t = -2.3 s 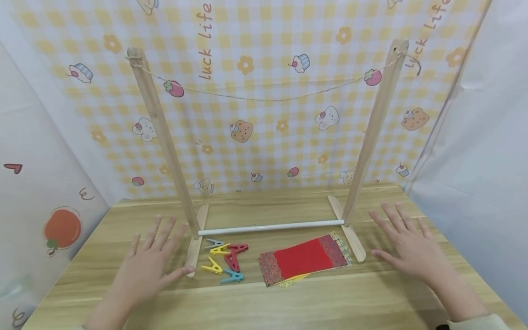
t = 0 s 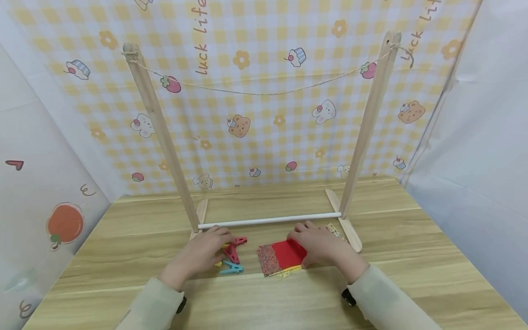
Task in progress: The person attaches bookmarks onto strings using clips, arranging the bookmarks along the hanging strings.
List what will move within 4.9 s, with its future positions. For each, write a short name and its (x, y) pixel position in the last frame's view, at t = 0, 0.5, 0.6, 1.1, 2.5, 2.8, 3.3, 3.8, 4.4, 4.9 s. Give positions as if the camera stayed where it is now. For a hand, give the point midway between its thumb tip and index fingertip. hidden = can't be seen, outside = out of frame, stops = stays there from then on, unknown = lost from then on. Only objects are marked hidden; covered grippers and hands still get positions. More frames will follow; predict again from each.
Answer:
red bookmark with patterned ends: (295, 253) (296, 252) (297, 252) (297, 251) (301, 250) (298, 249) (294, 246) (294, 243) (298, 232) (307, 216)
red plastic clip: (233, 254) (233, 253) (233, 253) (236, 253) (238, 248) (236, 247) (230, 244) (235, 239) (239, 232) (241, 214)
left hand: (227, 252) (228, 251) (227, 250) (228, 249) (235, 249) (232, 249) (227, 245) (232, 241) (236, 232) (237, 215)
right hand: (292, 256) (293, 257) (293, 257) (293, 255) (294, 244) (293, 243) (289, 242) (291, 237) (297, 227) (309, 213)

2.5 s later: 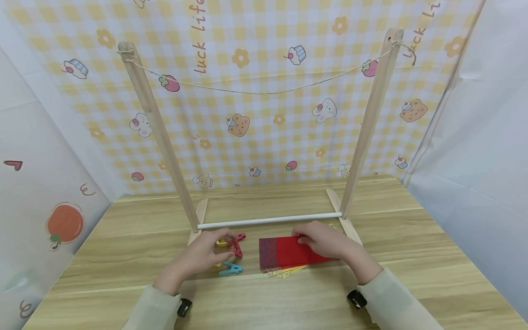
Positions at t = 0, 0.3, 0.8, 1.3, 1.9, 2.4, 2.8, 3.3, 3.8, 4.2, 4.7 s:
red bookmark with patterned ends: (300, 251) (297, 250) (293, 247) (294, 244) (298, 233) (307, 217) (313, 209) (322, 197) (334, 179) (341, 166) (346, 154)
red plastic clip: (237, 248) (235, 248) (229, 245) (233, 240) (238, 232) (240, 215) (250, 206) (262, 195) (269, 168) (279, 147) (287, 127)
left hand: (234, 249) (231, 249) (226, 246) (231, 242) (235, 233) (236, 216) (248, 208) (259, 196) (266, 167) (276, 144) (285, 122)
right hand: (293, 244) (292, 243) (289, 243) (290, 238) (297, 228) (309, 214) (318, 205) (327, 193) (342, 175) (351, 163) (356, 152)

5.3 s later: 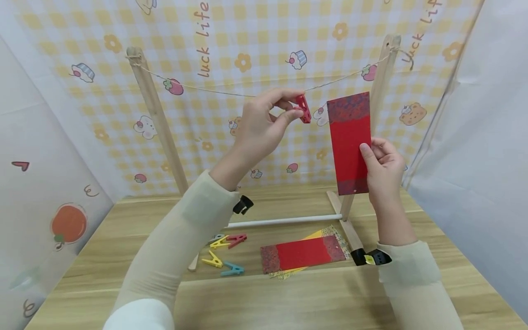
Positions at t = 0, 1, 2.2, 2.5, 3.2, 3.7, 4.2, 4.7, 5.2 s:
red bookmark with patterned ends: (351, 143) (359, 131) (355, 130) (356, 130) (356, 130) (356, 132) (359, 133) (356, 135) (352, 132)
red plastic clip: (304, 109) (327, 68) (352, 66) (354, 68) (363, 75) (364, 79) (363, 80) stops
left hand: (303, 102) (327, 59) (356, 55) (359, 56) (368, 60) (370, 61) (361, 63) (351, 64) (334, 87)
right hand: (361, 141) (369, 128) (366, 124) (366, 123) (366, 124) (365, 132) (368, 136) (374, 139) (385, 150)

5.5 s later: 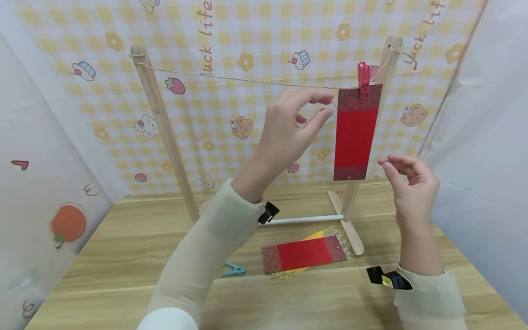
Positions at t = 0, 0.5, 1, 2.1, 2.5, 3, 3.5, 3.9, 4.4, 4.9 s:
left hand: (331, 104) (310, 130) (280, 154) (230, 198) (226, 211) (226, 220) (230, 230) (232, 236) (231, 241) (230, 244)
right hand: (384, 159) (358, 176) (332, 191) (286, 226) (274, 236) (271, 242) (271, 251) (273, 258) (276, 262) (276, 262)

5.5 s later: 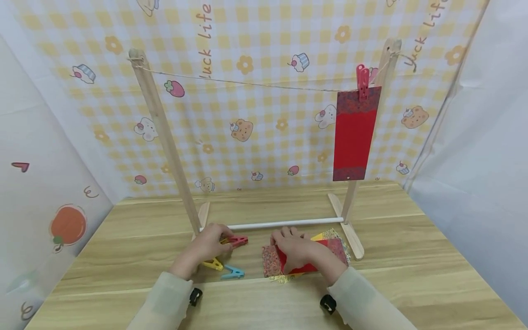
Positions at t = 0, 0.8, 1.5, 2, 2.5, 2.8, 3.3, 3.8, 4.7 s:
red bookmark with patterned ends: (304, 258) (303, 257) (300, 254) (303, 250) (307, 242) (308, 240) (309, 236) (310, 233) (308, 223)
red plastic clip: (238, 241) (239, 235) (241, 233) (241, 232) (243, 232) (245, 231) (245, 229) (244, 226) (251, 221)
left hand: (229, 245) (232, 237) (236, 231) (238, 230) (239, 229) (239, 229) (239, 228) (240, 224) (243, 217)
right hand: (275, 263) (271, 254) (270, 245) (274, 240) (280, 232) (282, 229) (283, 225) (286, 223) (296, 206)

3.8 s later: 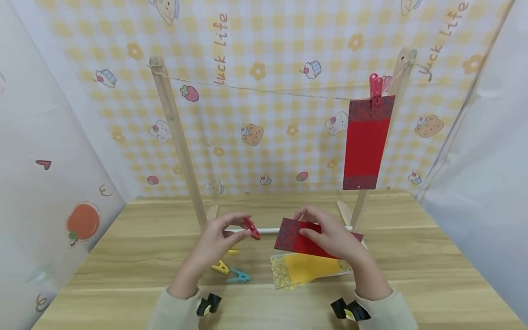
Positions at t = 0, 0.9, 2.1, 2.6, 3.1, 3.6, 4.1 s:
red bookmark with patterned ends: (318, 239) (317, 229) (325, 203) (326, 189) (325, 176) (325, 166) (326, 155)
red plastic clip: (252, 229) (260, 224) (268, 186) (279, 163) (290, 127) (303, 102) (321, 85)
left hand: (248, 227) (251, 220) (260, 182) (273, 158) (287, 123) (303, 98) (324, 75)
right hand: (295, 228) (305, 212) (325, 178) (333, 161) (336, 145) (338, 135) (343, 123)

